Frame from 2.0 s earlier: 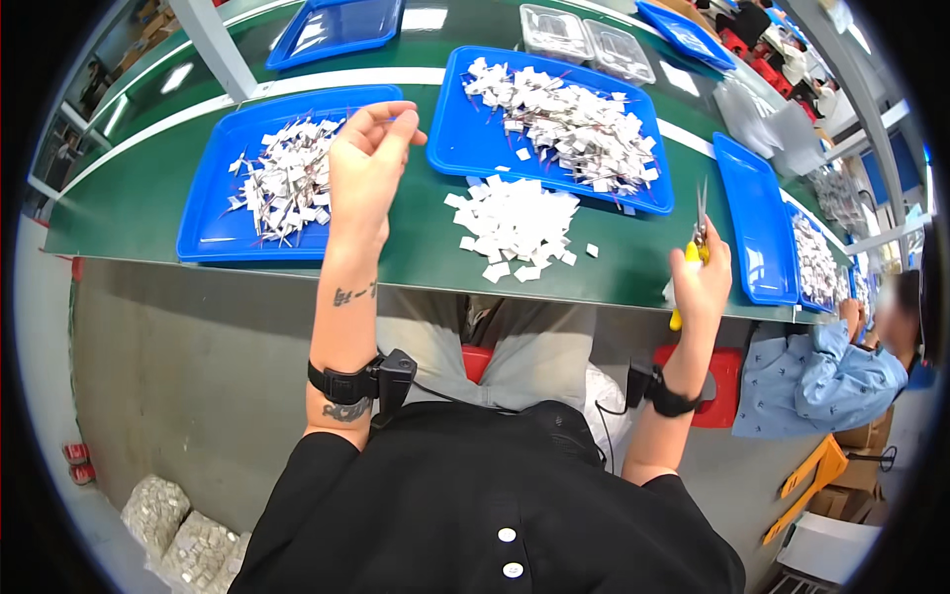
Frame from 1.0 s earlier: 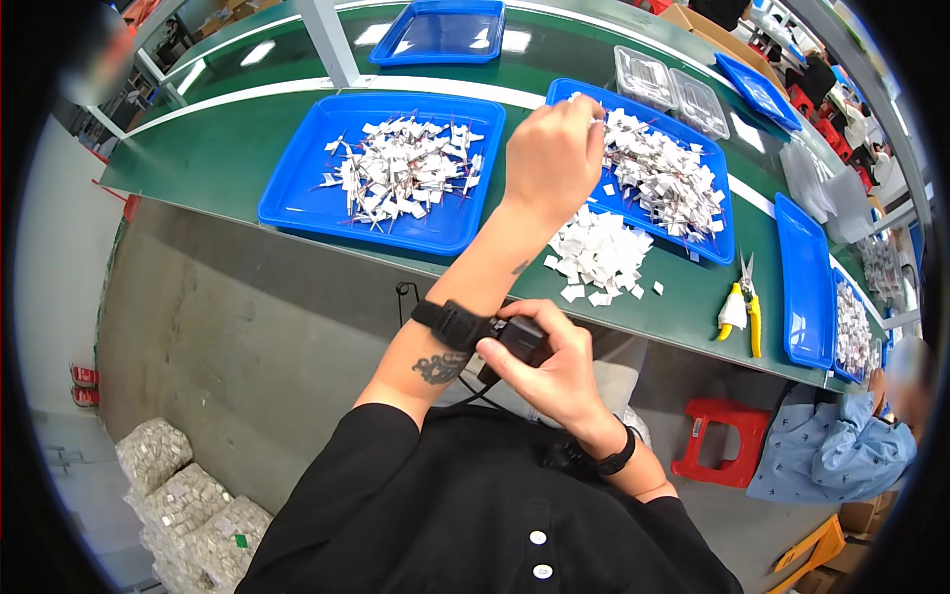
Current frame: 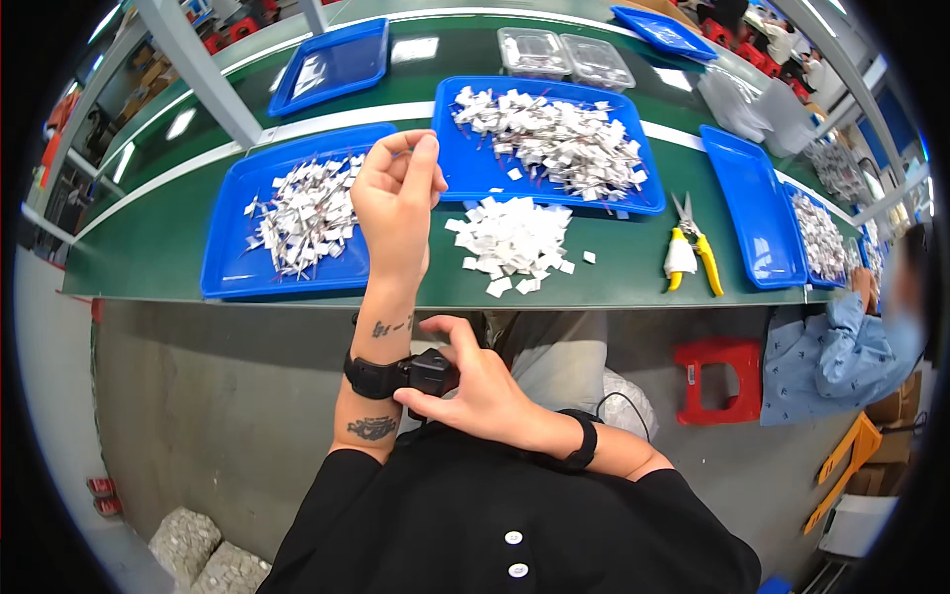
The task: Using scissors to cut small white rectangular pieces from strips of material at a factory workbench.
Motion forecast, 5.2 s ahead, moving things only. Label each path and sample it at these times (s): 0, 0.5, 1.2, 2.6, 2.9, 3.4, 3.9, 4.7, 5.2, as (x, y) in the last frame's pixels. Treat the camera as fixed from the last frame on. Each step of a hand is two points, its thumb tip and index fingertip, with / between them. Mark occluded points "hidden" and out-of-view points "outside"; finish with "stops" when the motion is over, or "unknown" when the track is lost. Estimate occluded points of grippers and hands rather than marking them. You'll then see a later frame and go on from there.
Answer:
yellow-handled scissors: (689, 238) (685, 232) (725, 236) (571, 224) (567, 222) (562, 245) (569, 256) (620, 291) (662, 259)
left hand: (431, 143)/(432, 136) (389, 201)/(399, 217) (488, 273)/(485, 283) (569, 302)/(541, 252) (571, 316)/(540, 256) (560, 319)/(545, 272) (562, 325)/(556, 282) (591, 332)/(590, 293) (586, 187)/(587, 171)
right hand: (404, 396)/(430, 325) (666, 251)/(692, 239) (713, 261)/(716, 250) (649, 273)/(582, 251) (589, 281)/(577, 276) (564, 312)/(565, 298) (558, 323)/(556, 287) (593, 332)/(575, 261) (635, 278)/(630, 239)

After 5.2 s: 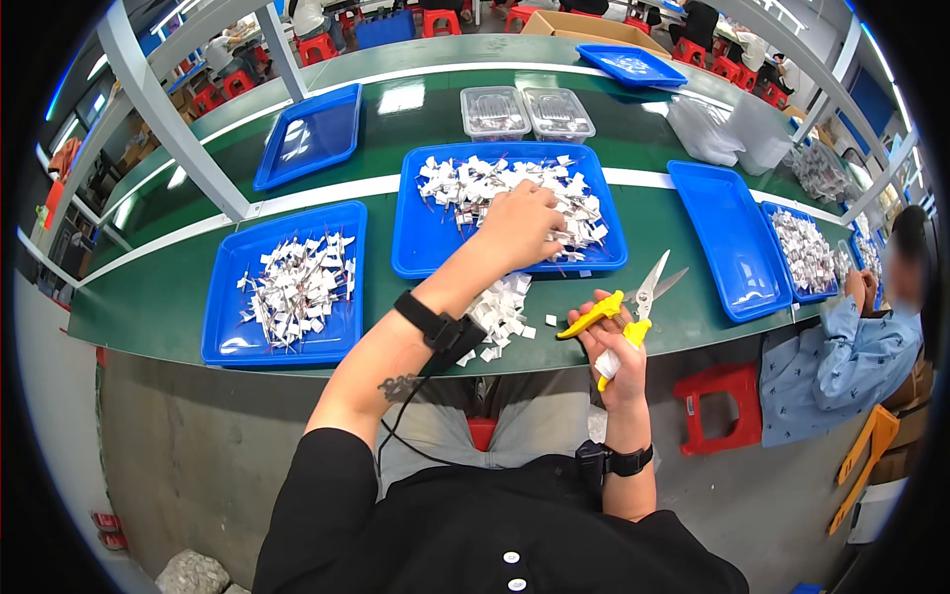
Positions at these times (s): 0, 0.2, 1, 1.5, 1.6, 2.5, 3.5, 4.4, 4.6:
yellow-handled scissors: (629, 312) (629, 312) (620, 316) (569, 333) (553, 349) (494, 396) (510, 388) (527, 361) (525, 366)
thin wire piece with white tabs: hidden hidden (499, 240) (500, 329) (496, 339) (473, 354) (464, 359) hidden hidden
left hand: (553, 247)/(554, 230) (511, 248)/(511, 235) (505, 247)/(497, 244) (486, 323)/(480, 316) (481, 339)/(477, 331) (474, 348)/(479, 354) (459, 365)/(459, 362) (412, 269)/(405, 266) (463, 243)/(451, 247)
right hand: (602, 334)/(599, 294) (603, 334)/(599, 293) (593, 339)/(590, 302) (547, 380)/(526, 319) (540, 392)/(519, 335) (500, 417)/(482, 365) (502, 406)/(505, 371) (505, 390)/(504, 358) (503, 395)/(502, 360)

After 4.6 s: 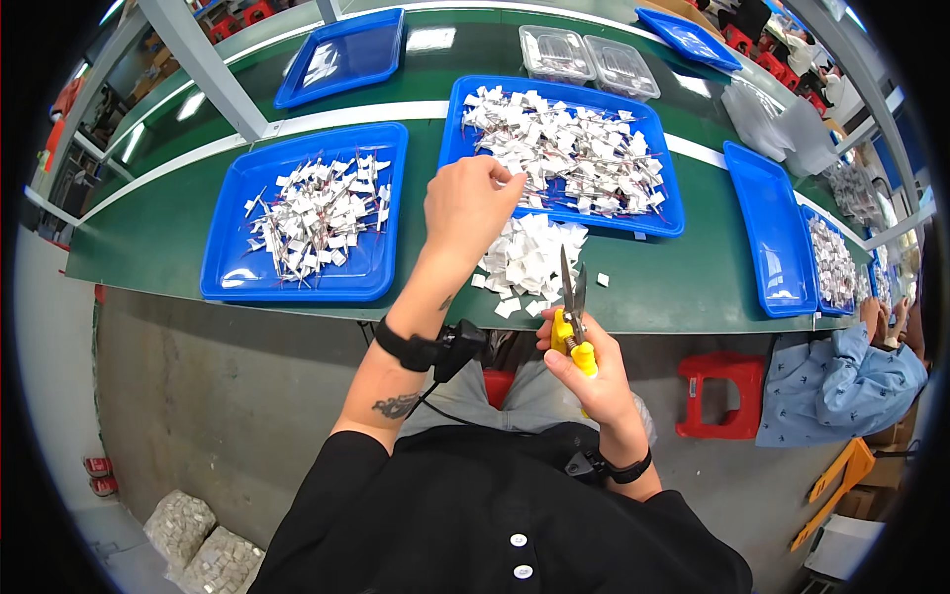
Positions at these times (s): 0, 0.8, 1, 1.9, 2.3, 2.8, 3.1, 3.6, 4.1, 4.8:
yellow-handled scissors: (573, 327) (574, 330) (614, 327) (604, 336) (593, 350) (594, 341) (584, 343) (568, 341) (564, 348) (573, 323)
thin wire piece with white tabs: hidden (523, 177) (511, 237) (528, 322) (529, 342) (529, 325) (527, 310) (525, 309) (517, 310) (408, 276)
left hand: (517, 181)/(501, 185) (512, 174)/(507, 168) (509, 241)/(504, 231) (518, 330)/(521, 310) (518, 357)/(527, 327) (524, 359)/(538, 315) (516, 325)/(520, 319) (514, 318)/(519, 309) (511, 315)/(514, 309) (413, 282)/(410, 286)
right hand: (546, 355)/(547, 317) (545, 364)/(547, 317) (581, 361)/(580, 306) (579, 387)/(558, 327) (587, 401)/(540, 354) (607, 388)/(543, 347) (581, 392)/(540, 335) (561, 368)/(568, 315) (554, 369)/(562, 325) (552, 363)/(549, 325)

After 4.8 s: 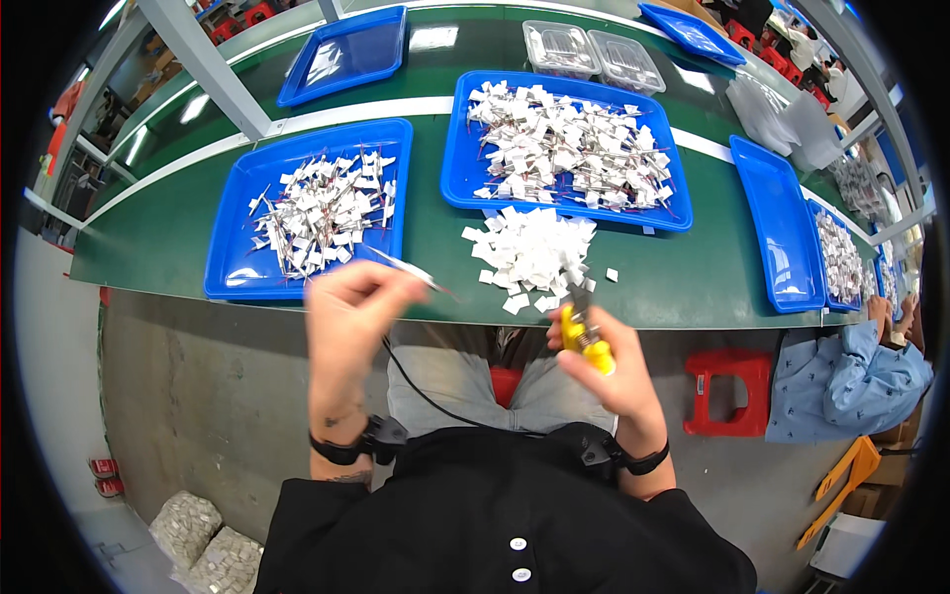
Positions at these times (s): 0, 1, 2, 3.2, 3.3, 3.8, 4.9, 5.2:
yellow-handled scissors: (580, 318) (607, 306) (571, 311) (614, 295) (615, 297) (582, 329) (599, 329) (586, 343)
thin wire piece with white tabs: hidden (515, 207) (535, 269) hidden hidden hidden hidden hidden
thin wire piece with white tabs: hidden hidden hidden (514, 174) (518, 177) (542, 297) (527, 294) (540, 306)
left hand: (417, 278)/(415, 282) (510, 210)/(499, 210) (528, 270)/(520, 270) (509, 182)/(505, 175) (509, 182)/(505, 176) (526, 295)/(531, 285) (518, 299)/(523, 289) (525, 315)/(524, 305)
right hand: (560, 359)/(557, 321) (583, 333)/(580, 285) (560, 336)/(580, 293) (586, 323)/(584, 284) (587, 324)/(584, 284) (566, 374)/(542, 323) (576, 356)/(588, 300) (568, 363)/(576, 306)

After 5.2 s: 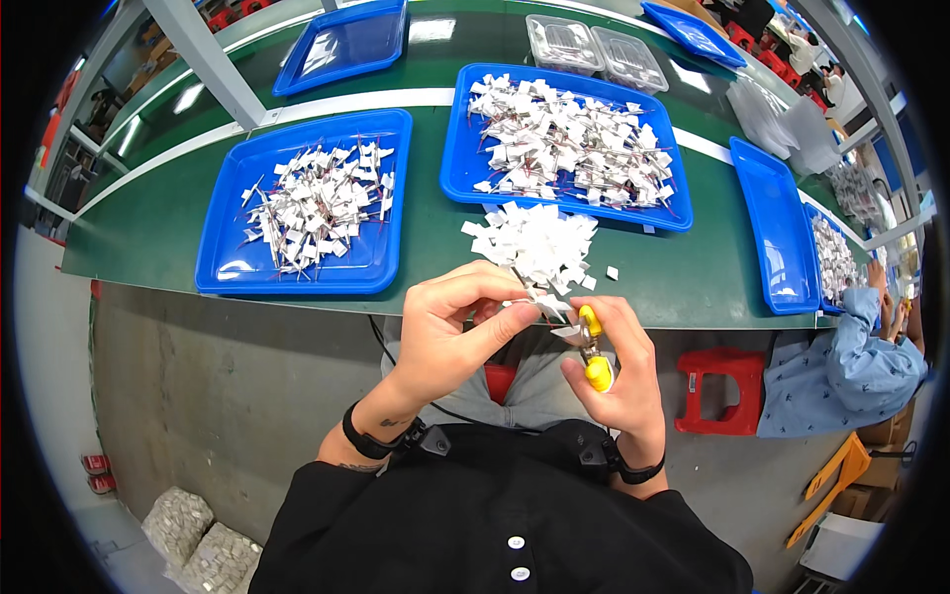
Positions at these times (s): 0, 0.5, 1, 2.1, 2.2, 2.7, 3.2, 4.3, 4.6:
yellow-handled scissors: (588, 342) (571, 334) (630, 296) (619, 292) (621, 292) (574, 335) (585, 331) (576, 335) (601, 324)
thin wire piece with white tabs: (545, 304) (539, 296) (495, 280) hidden hidden hidden hidden hidden hidden
thin wire piece with white tabs: hidden hidden hidden (508, 164) (515, 157) (535, 308) (539, 303) (536, 299) (525, 293)
left hand: (530, 314)/(528, 303) (536, 311)/(536, 301) (477, 282)/(481, 270) (505, 163)/(495, 158) (510, 167)/(502, 164) (524, 298)/(523, 300) (524, 303)/(528, 288) (529, 304)/(529, 294) (518, 298)/(522, 296)
right hand: (569, 362)/(579, 304) (559, 354)/(568, 317) (600, 323)/(595, 276) (606, 318)/(582, 277) (607, 321)/(582, 278) (558, 376)/(542, 316) (563, 369)/(545, 308) (557, 372)/(536, 322) (578, 353)/(590, 301)

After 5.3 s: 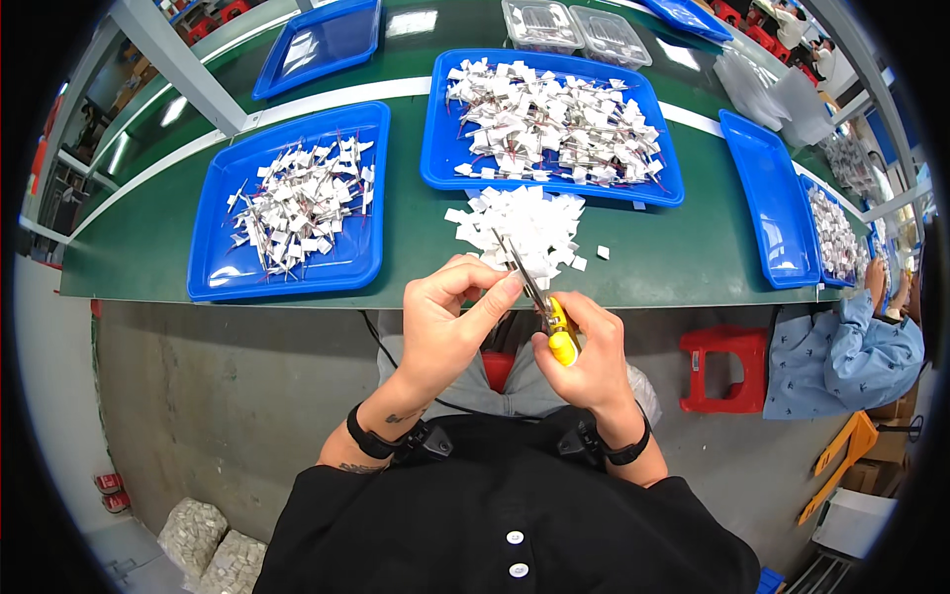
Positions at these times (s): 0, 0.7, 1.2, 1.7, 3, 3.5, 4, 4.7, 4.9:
yellow-handled scissors: (551, 318) (616, 278) (610, 294) (564, 326) (570, 329) (563, 327) (542, 321) (637, 250) (636, 247)
thin wire piece with white tabs: hidden hidden (495, 213) (521, 293) (527, 288) (517, 296) (497, 292) hidden hidden
left hand: (514, 287)/(513, 286) (469, 168)/(464, 157) (485, 206)/(487, 201) (510, 288)/(518, 279) (510, 304)/(509, 305) (511, 300)/(515, 301) (494, 293)/(498, 298) (519, 148)/(510, 141) (526, 144)/(513, 139)
right hand: (541, 340)/(546, 308) (592, 307)/(580, 262) (590, 331)/(573, 271) (555, 371)/(523, 316) (561, 350)/(562, 296) (554, 347)/(559, 298) (543, 348)/(544, 310) (639, 271)/(598, 236) (639, 269)/(596, 235)

